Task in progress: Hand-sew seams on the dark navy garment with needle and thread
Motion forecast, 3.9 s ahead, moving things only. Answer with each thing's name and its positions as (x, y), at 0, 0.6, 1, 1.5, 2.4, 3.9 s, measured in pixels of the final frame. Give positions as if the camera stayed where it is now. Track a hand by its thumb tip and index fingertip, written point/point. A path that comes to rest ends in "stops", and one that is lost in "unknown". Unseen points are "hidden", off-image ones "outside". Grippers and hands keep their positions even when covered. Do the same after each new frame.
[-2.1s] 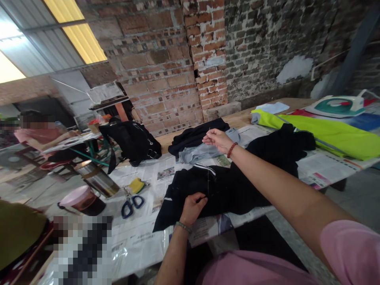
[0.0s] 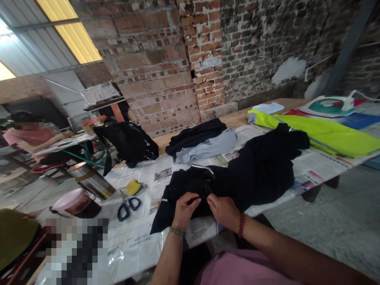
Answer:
sewing needle with thread: (207, 196) (205, 197) (204, 197) (206, 197) (207, 176) (204, 191)
right hand: (210, 201)/(209, 204) (208, 201)/(207, 203) (208, 200)/(207, 202) (209, 198)/(207, 203) (211, 178)/(205, 172) (204, 188)/(205, 193)

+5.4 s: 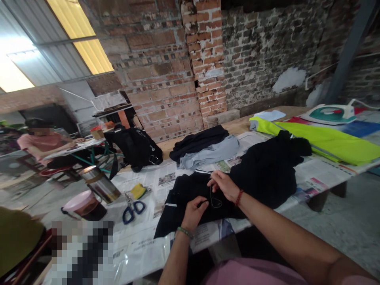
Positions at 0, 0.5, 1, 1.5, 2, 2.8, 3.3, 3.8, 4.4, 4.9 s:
sewing needle with thread: (211, 180) (212, 154) (219, 141) (212, 180) (225, 171) (226, 170) (207, 191) (217, 207) (216, 206) (212, 201)
left hand: (208, 203)/(209, 205) (207, 201)/(207, 204) (207, 201)/(207, 203) (204, 201)/(205, 201) (196, 203)/(197, 206) (204, 206)/(202, 197) (207, 211)/(213, 216) (213, 215)/(216, 214) stops
right hand: (211, 174)/(211, 178) (215, 149)/(216, 149) (221, 137)/(220, 138) (213, 180)/(211, 184) (226, 173)/(225, 176) (229, 170)/(226, 170) (209, 188)/(203, 190) (222, 203)/(217, 206) (219, 203)/(210, 203) (211, 199)/(215, 204)

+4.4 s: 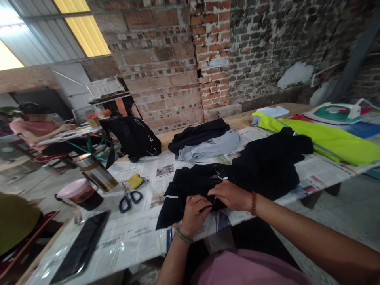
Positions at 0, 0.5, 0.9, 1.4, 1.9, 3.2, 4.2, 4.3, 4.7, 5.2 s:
sewing needle with thread: (214, 199) (210, 194) (209, 192) (208, 200) (211, 195) (206, 185) (203, 143) (201, 156) (213, 181) (208, 197)
left hand: (210, 207)/(214, 207) (210, 206)/(213, 205) (209, 204)/(211, 205) (206, 202)/(208, 201) (204, 198)/(204, 195) (204, 199)/(203, 190) (201, 200)/(198, 186) (201, 200)/(198, 186) (203, 199)/(201, 189) (202, 199)/(203, 201)
right hand: (217, 196)/(207, 196) (209, 192)/(213, 197) (210, 191)/(213, 197) (209, 196)/(210, 203) (216, 198)/(210, 193) (209, 183)/(207, 188) (201, 146)/(203, 147) (201, 154)/(203, 156) (214, 182)/(214, 185) (212, 199)/(210, 202)

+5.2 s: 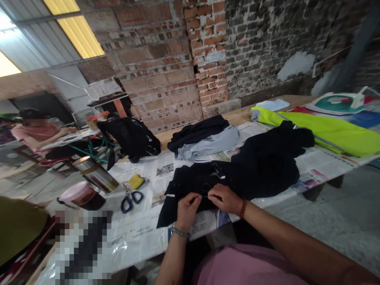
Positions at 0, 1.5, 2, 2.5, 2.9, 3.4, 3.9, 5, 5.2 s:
left hand: (201, 197)/(202, 199) (207, 201)/(209, 201) (205, 199)/(208, 199) (208, 199)/(211, 199) (203, 198)/(208, 194) (203, 197)/(206, 195) (204, 198)/(207, 195) (205, 199)/(208, 197) (205, 199)/(208, 198)
right hand: (211, 198)/(209, 200) (210, 196)/(210, 200) (212, 200)/(208, 198) (213, 195)/(209, 196) (212, 203)/(209, 196) (208, 202)/(210, 205) (212, 190)/(207, 190) (207, 191)/(206, 186) (207, 190)/(206, 191)

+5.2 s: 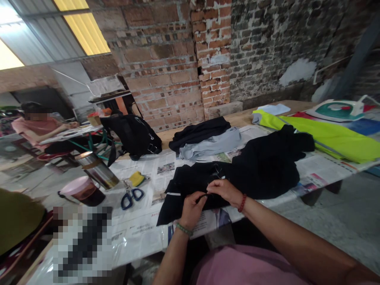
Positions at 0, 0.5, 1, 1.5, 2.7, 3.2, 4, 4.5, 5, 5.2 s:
sewing needle with thread: (207, 191) (210, 187) (210, 186) (207, 157) (202, 187) (203, 189) (206, 186) (206, 187) (201, 190) (206, 180)
right hand: (208, 189)/(208, 190) (209, 184)/(211, 187) (209, 181)/(208, 184) (205, 157)/(206, 159) (207, 186)/(202, 189) (210, 188)/(203, 191) (204, 182)/(206, 185) (203, 183)/(206, 188) (202, 188)/(203, 193) (209, 183)/(202, 179)

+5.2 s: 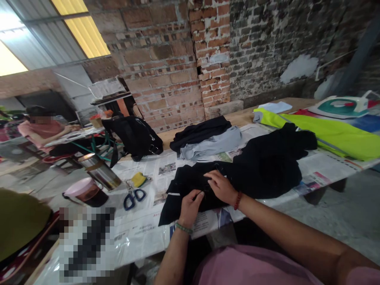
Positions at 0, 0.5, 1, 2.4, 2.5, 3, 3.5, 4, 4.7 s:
dark navy garment: (234, 179) (230, 178) (227, 174) (226, 175) (226, 176) (226, 176) (225, 176) (224, 174) (223, 174)
sewing needle with thread: (207, 180) (196, 181) (197, 169) (206, 148) (204, 142) (197, 150) (233, 150) (199, 179) (200, 180)
left hand: (205, 193)/(205, 196) (197, 182)/(198, 183) (197, 174)/(196, 180) (196, 183)/(196, 175) (195, 181)/(195, 175) (193, 178)/(192, 176) (194, 178)/(193, 178) (196, 179)/(195, 178) (197, 180)/(199, 180)
right hand: (210, 183)/(203, 179) (198, 181)/(196, 182) (199, 167)/(197, 169) (207, 151)/(206, 150) (205, 144)/(204, 144) (199, 149)/(198, 151) (230, 155)/(230, 157) (200, 182)/(201, 187) (202, 181)/(203, 186)

